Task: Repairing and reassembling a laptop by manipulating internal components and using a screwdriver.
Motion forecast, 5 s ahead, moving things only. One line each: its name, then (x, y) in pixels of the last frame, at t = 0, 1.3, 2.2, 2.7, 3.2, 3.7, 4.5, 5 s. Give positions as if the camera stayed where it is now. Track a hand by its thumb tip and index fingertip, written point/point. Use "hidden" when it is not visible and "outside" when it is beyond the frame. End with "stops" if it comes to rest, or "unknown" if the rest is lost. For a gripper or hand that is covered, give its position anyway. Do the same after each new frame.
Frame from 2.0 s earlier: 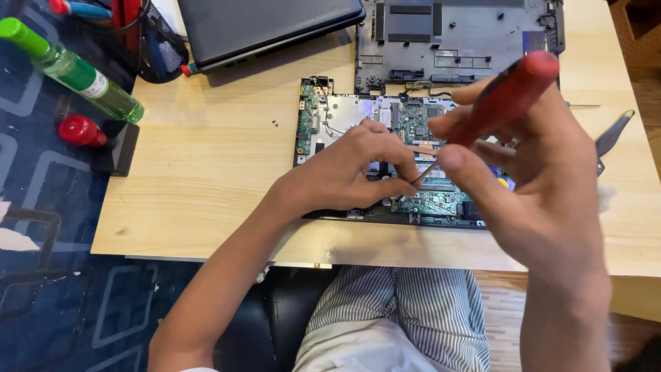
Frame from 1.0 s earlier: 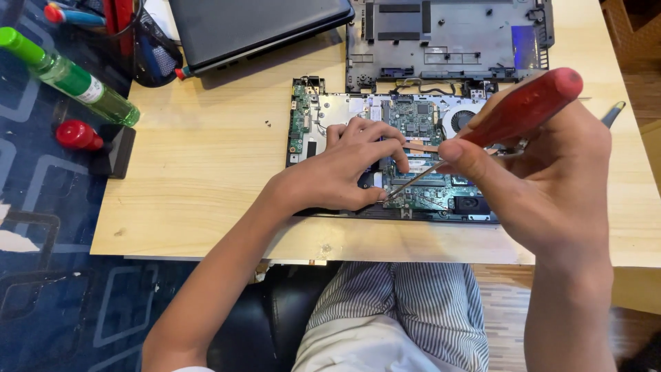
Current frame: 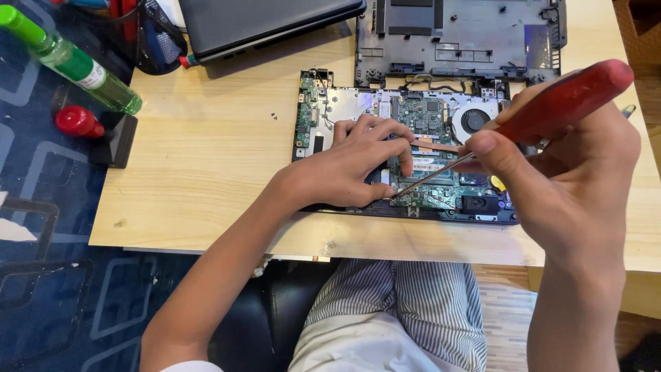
long red-handled screwdriver: (503, 133) (519, 137) (532, 135) (533, 138) (527, 137) (517, 160) (519, 152) (524, 143)
left hand: (390, 195)/(401, 180) (390, 194)/(399, 182) (390, 196)/(399, 183) (389, 196)/(400, 186) (388, 196)/(399, 184) (386, 195)/(397, 186) (387, 195)/(396, 186) (386, 196)/(396, 197)
right hand: (467, 132)/(491, 128) (479, 136)/(502, 120) (490, 135)/(524, 113) (490, 140)/(523, 115) (487, 141)/(523, 117) (481, 166)/(519, 128) (490, 156)/(522, 127) (493, 150)/(524, 120)

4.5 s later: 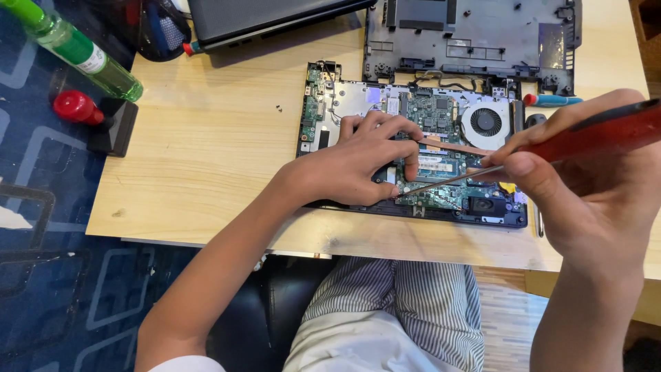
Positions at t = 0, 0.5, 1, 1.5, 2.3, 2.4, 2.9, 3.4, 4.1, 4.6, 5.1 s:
long red-handled screwdriver: (537, 153) (543, 145) (540, 146) (472, 134) (483, 128) (487, 122) (473, 122) (487, 124) (497, 119) (496, 147) (596, 102)
left hand: (393, 193)/(403, 184) (392, 194)/(403, 196) (392, 193)/(402, 198) (426, 200)/(426, 179) (432, 190)/(443, 190) (435, 190)/(448, 189) (434, 186)/(439, 190) (432, 192)/(424, 192) (435, 187)/(444, 185) (426, 183)/(436, 169) (272, 75)/(280, 62)
right hand: (506, 156)/(541, 127) (510, 151)/(544, 120) (506, 150)/(539, 122) (427, 136)/(474, 134) (482, 151)/(470, 86) (466, 146)/(462, 105) (454, 147)/(441, 118) (473, 152)/(461, 112) (436, 129)/(485, 128) (436, 149)/(486, 157) (649, 58)/(614, 72)

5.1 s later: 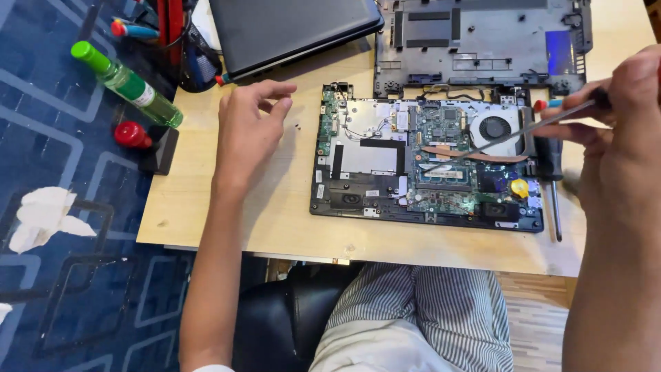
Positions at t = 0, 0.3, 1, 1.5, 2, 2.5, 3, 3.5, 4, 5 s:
long red-handled screwdriver: (589, 104) (574, 48) (575, 49) (578, 60) (581, 65) (594, 65) (583, 80) (580, 76) (579, 76) (596, 75)
tiny black screw: (299, 129) hidden hidden hidden (425, 74) (425, 79) (419, 75) (419, 68) (420, 68) (425, 69)
left hand: (289, 98)/(296, 86) (298, 125)/(301, 119) (382, 86)/(375, 103) (422, 83)/(431, 93) (417, 77)/(429, 97) (417, 79)/(421, 95) (409, 72)/(419, 83) (407, 67)/(421, 71) (409, 69)/(423, 72) (413, 70)/(423, 84)
right hand: (630, 61)/(606, 76) (564, 50)/(591, 39) (581, 35)/(588, 34) (594, 44)/(594, 47) (600, 47)/(622, 47) (596, 52)/(634, 49) (577, 73)/(622, 64) (579, 66)/(619, 62) (581, 66)/(622, 61) (605, 63)/(639, 62)

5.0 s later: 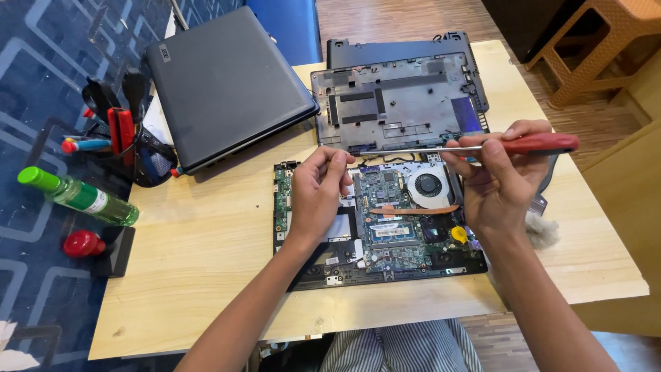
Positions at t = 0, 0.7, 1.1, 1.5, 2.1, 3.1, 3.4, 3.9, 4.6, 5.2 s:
long red-handled screwdriver: (482, 148) (483, 146) (482, 146) (488, 146) (489, 146) (478, 149) (486, 144) (486, 143) (478, 149) (508, 119)
tiny black screw: (353, 154) (357, 156) (357, 157) (358, 154) (358, 155) (355, 160) (358, 156) (361, 159) (358, 167) (391, 171)
left hand: (344, 155)/(355, 164) (348, 157)/(356, 165) (348, 158)/(357, 164) (348, 157)/(358, 164) (347, 157)/(359, 168) (350, 164)/(354, 166) (348, 159)/(358, 158) (358, 170)/(361, 160) (352, 170)/(356, 165) (369, 184)/(370, 166)
right hand: (484, 140)/(510, 136) (487, 139)/(510, 133) (488, 136)/(512, 133) (491, 137)/(515, 133) (491, 138)/(514, 133) (476, 140)/(504, 132) (485, 135)/(511, 129) (488, 135)/(512, 129) (473, 139)/(502, 132) (524, 92)/(546, 86)

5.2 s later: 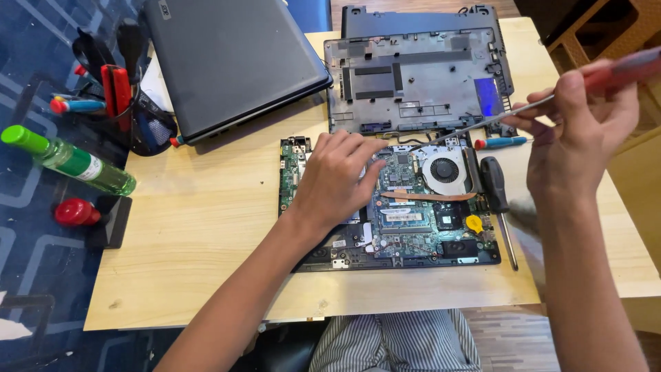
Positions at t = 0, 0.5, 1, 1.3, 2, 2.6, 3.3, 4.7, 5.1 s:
long red-handled screwdriver: (547, 100) (510, 74) (501, 80) (499, 82) (493, 85) (489, 90) (486, 90) (459, 77) (477, 77)
left hand: (385, 164)/(388, 145) (401, 179)/(407, 157) (400, 179)/(406, 157) (400, 179)/(406, 157) (400, 179)/(406, 156) (402, 179)/(409, 151) (406, 179)/(410, 152) (422, 142)/(426, 136) (408, 149)/(414, 153)
right hand: (572, 69)/(594, 65) (515, 38)/(532, 35) (503, 47)/(523, 43) (500, 50)/(521, 45) (489, 55)/(514, 49) (480, 59)/(509, 53) (474, 60)/(506, 51) (435, 72)/(451, 78) (460, 58)/(475, 66)

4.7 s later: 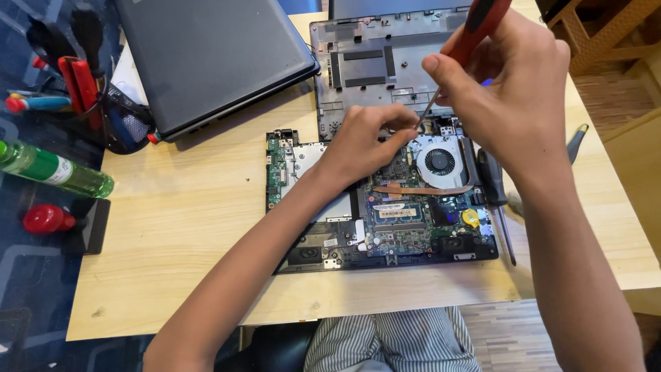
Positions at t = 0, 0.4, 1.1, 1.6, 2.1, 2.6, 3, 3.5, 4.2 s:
long red-handled screwdriver: (454, 62) (474, 61) (471, 69) (468, 66) (477, 65) (478, 66) (479, 66) (473, 68) (459, 75)
left hand: (416, 132)/(420, 125) (402, 139)/(408, 144) (401, 140)/(408, 144) (409, 144)/(409, 145) (406, 141)/(409, 144) (405, 140)/(411, 143) (403, 142)/(409, 144) (417, 141)/(419, 131) (432, 139)/(426, 137)
right hand: (427, 57)/(446, 64) (455, 41)/(471, 49) (449, 52)/(470, 54) (446, 44)/(473, 53) (454, 42)/(476, 51) (456, 44)/(476, 53) (458, 43)/(478, 53) (447, 51)/(471, 57) (411, 79)/(460, 75)

